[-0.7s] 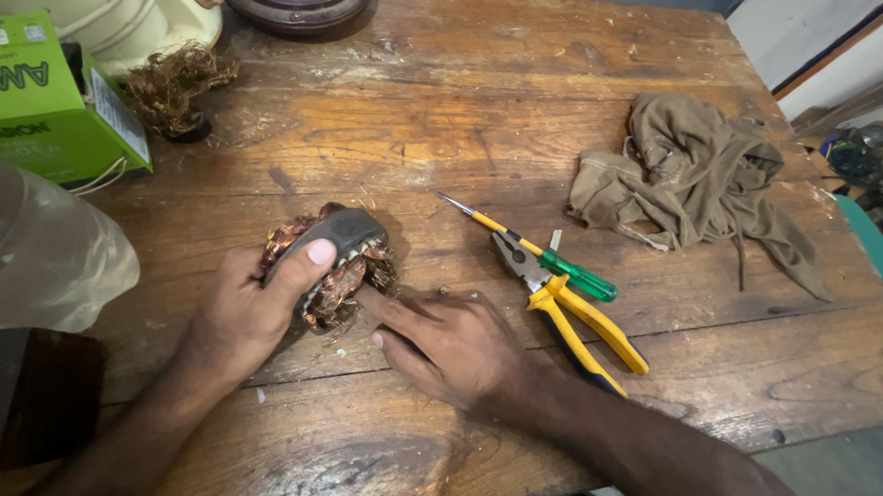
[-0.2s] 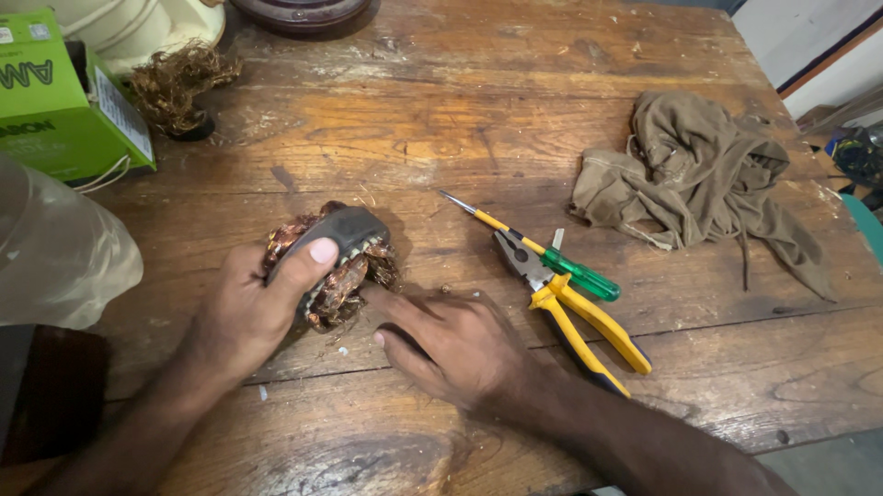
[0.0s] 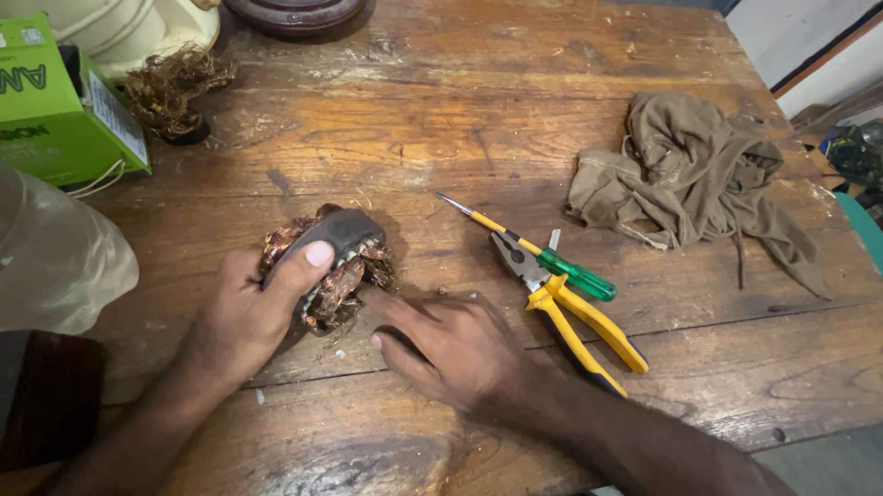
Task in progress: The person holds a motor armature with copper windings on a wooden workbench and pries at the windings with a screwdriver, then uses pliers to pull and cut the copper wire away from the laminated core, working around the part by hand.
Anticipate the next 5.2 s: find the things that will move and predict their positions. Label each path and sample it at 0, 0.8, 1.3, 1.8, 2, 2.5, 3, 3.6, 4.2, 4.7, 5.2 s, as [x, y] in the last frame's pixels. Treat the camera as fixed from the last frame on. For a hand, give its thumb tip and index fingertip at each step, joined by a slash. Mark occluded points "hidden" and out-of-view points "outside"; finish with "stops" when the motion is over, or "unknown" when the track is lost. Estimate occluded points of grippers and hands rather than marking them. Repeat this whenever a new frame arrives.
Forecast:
motor core with copper windings: [330, 266] [338, 263] [341, 260] [343, 257] [339, 259] [340, 259] [350, 264] [338, 258] stops
yellow-handled pliers: [557, 299] [557, 299] [557, 299] [556, 292] [560, 290] [494, 343] [440, 314] [440, 310] [433, 315] [437, 305] [441, 308]
left hand: [323, 256]/[347, 263] [335, 252]/[360, 252] [338, 246]/[365, 250] [347, 239]/[357, 229] [346, 244]/[367, 243] [349, 245]/[360, 246] [367, 260]/[357, 268] [340, 239]/[354, 248] [343, 240]/[361, 242] [343, 242]/[346, 250] [345, 242]/[361, 250]
right hand: [378, 343]/[366, 292] [388, 340]/[393, 301] [529, 234]/[573, 215] [557, 342]/[590, 323] [573, 340]/[597, 319] [510, 397]/[510, 356] [491, 368]/[475, 316] [479, 360]/[468, 310] [442, 391]/[482, 362] [485, 347]/[467, 306] [503, 360]/[487, 313]

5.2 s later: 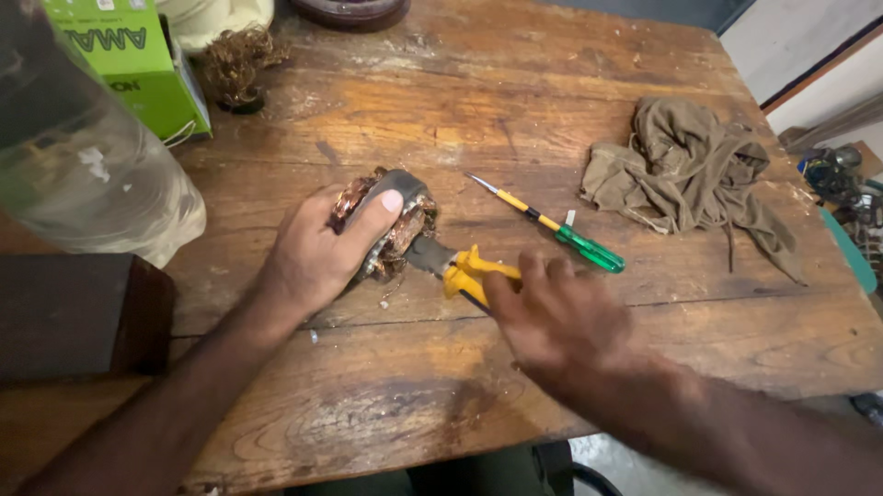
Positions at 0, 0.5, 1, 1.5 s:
motor core with copper windings: [385, 222] [398, 220] [408, 216] [409, 205]
left hand: [393, 204]/[400, 216] [403, 195]/[417, 208] [416, 202]/[399, 148] [439, 201]/[430, 180]
right hand: [523, 321]/[508, 282] [526, 312]/[497, 274] [511, 340]/[504, 290] [515, 332]/[501, 282]

